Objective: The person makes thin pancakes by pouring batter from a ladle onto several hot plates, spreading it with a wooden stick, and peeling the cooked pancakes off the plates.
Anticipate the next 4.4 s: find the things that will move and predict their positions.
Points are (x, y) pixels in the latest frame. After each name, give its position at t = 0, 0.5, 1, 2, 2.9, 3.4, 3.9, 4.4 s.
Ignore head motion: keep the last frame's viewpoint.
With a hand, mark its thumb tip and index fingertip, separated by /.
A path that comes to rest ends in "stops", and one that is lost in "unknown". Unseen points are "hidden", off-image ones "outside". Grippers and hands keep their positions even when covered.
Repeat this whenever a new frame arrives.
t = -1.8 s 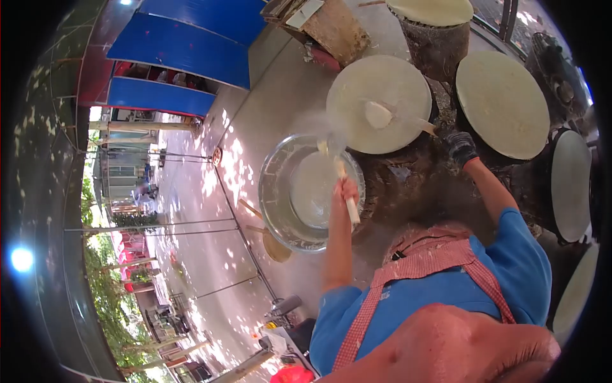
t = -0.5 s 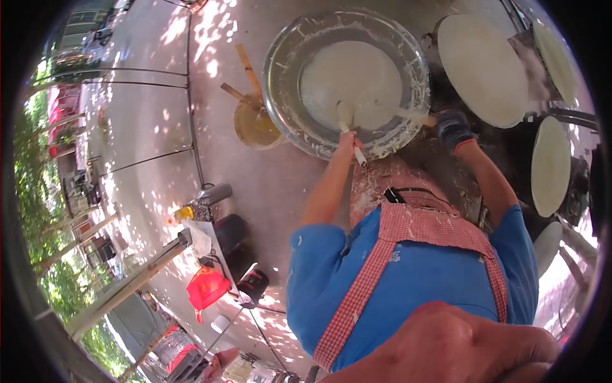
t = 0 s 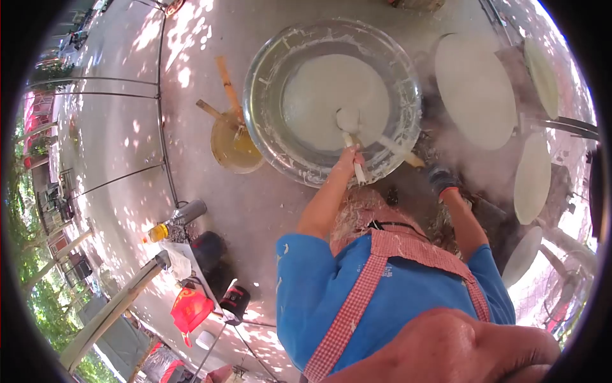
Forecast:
metal ladle with wooden handle: (351, 144) (436, 201) (366, 200) (511, 266) (543, 259) (524, 238) stops
long flat wooden stick: (400, 151) (478, 118) (412, 160) (478, 274) (518, 285) (518, 269) (520, 269) (523, 284)
left hand: (358, 144)/(355, 149) (417, 214)/(407, 236) (361, 192)/(359, 209) (510, 262)/(510, 270) (536, 258)/(542, 256) (516, 240)/(526, 234) (513, 241)/(521, 233) (513, 248)/(521, 238)
right hand: (421, 168)/(427, 166) (496, 179)/(503, 161) (441, 196)/(440, 189) (454, 301)/(455, 300) (503, 292)/(501, 292) (501, 275)/(498, 275) (505, 283)/(505, 280) (512, 292)/(511, 290)

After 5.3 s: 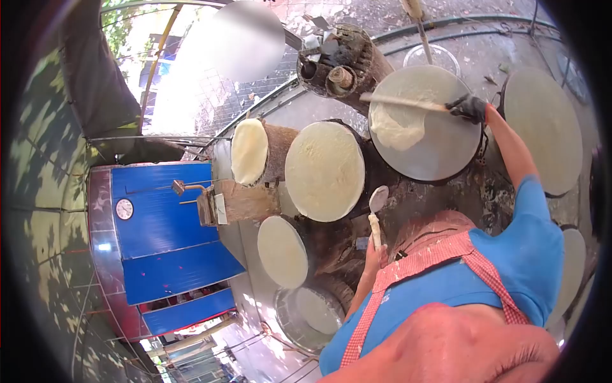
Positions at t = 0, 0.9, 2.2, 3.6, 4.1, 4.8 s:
metal ladle with wooden handle: (375, 225) (372, 248) (346, 282) (372, 259) (370, 250) (412, 178)
long flat wooden stick: (413, 103) (412, 118) (456, 193) (480, 140) (466, 133) (450, 181)
left hand: (387, 247)/(377, 231) (382, 264)/(380, 257) (343, 303)/(351, 289) (369, 275)/(366, 281) (366, 260)/(371, 255) (421, 180)/(418, 185)
right hand: (461, 116)/(454, 113) (456, 115)/(451, 111) (458, 222)/(458, 215) (480, 177)/(480, 180) (484, 155)/(482, 148) (469, 215)/(468, 206)

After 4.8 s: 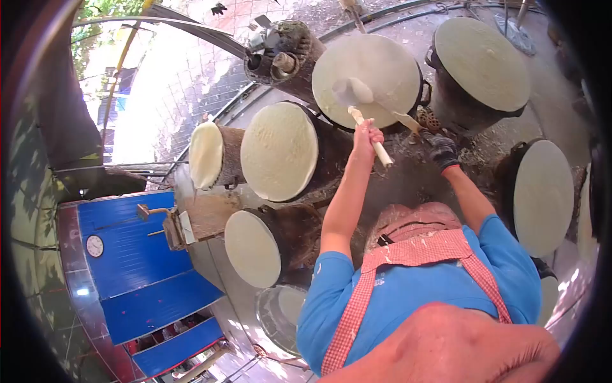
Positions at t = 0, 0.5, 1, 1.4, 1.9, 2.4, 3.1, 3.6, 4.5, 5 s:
metal ladle with wooden handle: (361, 120) (343, 185) (355, 262) (334, 279) (312, 267) (306, 263) (290, 277) (275, 271) (272, 252) (281, 264)
long flat wooden stick: (400, 116) (372, 139) (331, 177) (282, 211) (210, 133) (225, 64) (169, 134) (168, 122) (268, 98) (269, 98)
thin round pancake: (279, 151) (279, 151) (279, 151) (279, 151) (252, 133) (255, 99) (237, 99) (191, 165) (206, 160) (206, 160)
left hand: (370, 119)/(368, 125) (344, 191)/(348, 182) (357, 264)/(361, 266) (337, 285)/(340, 295) (317, 272)/(318, 263) (310, 268)/(314, 275) (297, 283)/(297, 281) (281, 277)/(279, 269) (277, 260)/(277, 254) (285, 271)/(285, 262)
right hand: (429, 142)/(426, 136) (419, 171)/(419, 159) (365, 174)/(355, 163) (301, 168)/(297, 166) (242, 115)/(239, 108) (248, 65)/(245, 59) (182, 106)/(182, 102) (177, 132)/(182, 132) (244, 130)/(247, 128) (245, 135)/(247, 133)

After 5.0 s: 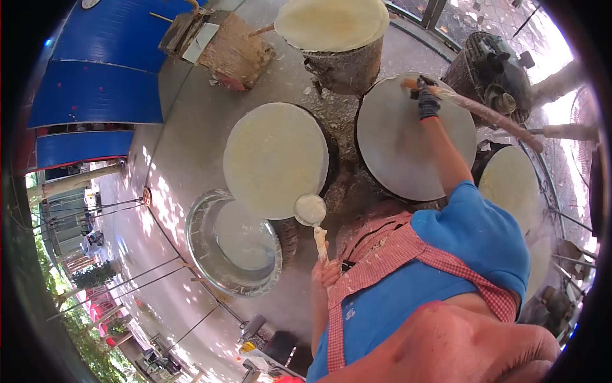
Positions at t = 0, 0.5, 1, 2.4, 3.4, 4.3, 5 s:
metal ladle with wooden handle: (320, 242) (325, 239) (303, 268) (223, 282) (207, 311) (410, 195) (415, 99)
long flat wooden stick: (476, 108) (447, 90) (321, 65) (252, 251) (228, 270) (475, 205) (466, 149)
left hand: (321, 256)/(326, 245) (327, 253)/(332, 240) (305, 278)/(304, 267) (225, 284)/(228, 285) (220, 319)/(217, 315) (408, 214)/(405, 205) (412, 131)/(411, 101)
right hand: (415, 77)/(414, 76) (389, 78)/(395, 80) (335, 122)/(331, 118) (281, 258)/(280, 246) (286, 276)/(285, 270) (472, 257)/(480, 247) (461, 187)/(462, 181)

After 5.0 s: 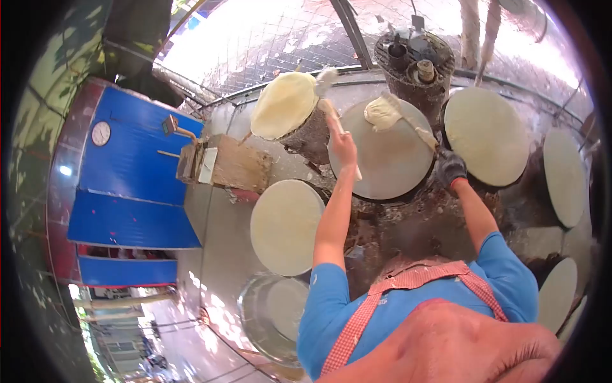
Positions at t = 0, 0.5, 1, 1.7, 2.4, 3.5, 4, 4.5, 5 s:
metal ladle with wooden handle: (333, 118) (339, 219) (340, 221) (344, 227) (359, 263) (339, 295) (319, 319) (346, 294) (370, 277)
long flat wooden stick: (413, 124) (386, 138) (392, 131) (377, 149) (356, 143) (388, 213) (390, 204) (424, 169) (410, 118)
left hand: (348, 138)/(331, 120) (345, 237)/(337, 221) (347, 239)/(335, 221) (353, 243)/(339, 227) (375, 281)/(358, 269) (349, 313)/(338, 297) (327, 339)/(328, 319) (347, 313)/(352, 296) (372, 291)/(376, 279)
right hand: (432, 154)/(433, 151) (411, 165)/(417, 158) (422, 150)/(419, 146) (420, 146)/(417, 146) (402, 135)/(395, 133) (415, 234)/(412, 226) (409, 222)/(409, 216) (444, 195)/(444, 189) (428, 136)/(430, 133)

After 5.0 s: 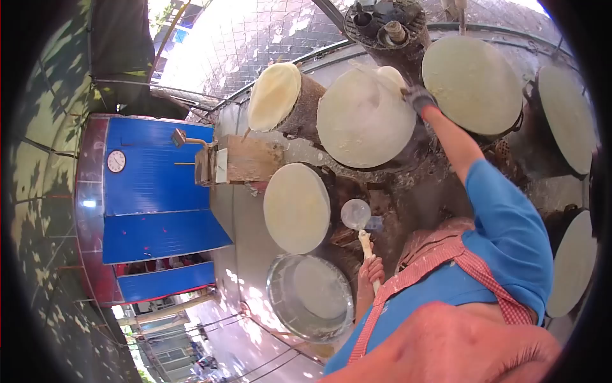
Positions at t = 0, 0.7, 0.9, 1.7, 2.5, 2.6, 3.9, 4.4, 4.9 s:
metal ladle with wooden handle: (366, 244) (343, 253) (339, 248) (360, 168) (463, 251) (488, 270) (516, 316) (533, 302) (550, 286)
long flat wooden stick: (384, 81) (382, 126) (399, 89) (396, 155) (534, 244) (539, 309) hidden hidden hidden
thin round pancake: hidden (521, 370) (521, 370) (521, 370) (521, 370) (521, 370) outside hidden hidden
left hand: (369, 257)/(373, 245) (344, 261)/(344, 258) (341, 257)/(344, 247) (361, 164)/(363, 168) (455, 253)/(468, 257) (481, 268)/(491, 274) (513, 310)/(512, 323) unknown
right hand: (406, 96)/(409, 93) (414, 152)/(413, 147) (417, 105)/(418, 102) (427, 174)/(422, 165) (510, 295)/(519, 288) (517, 328)/(522, 329) (503, 377)/(503, 381) unknown

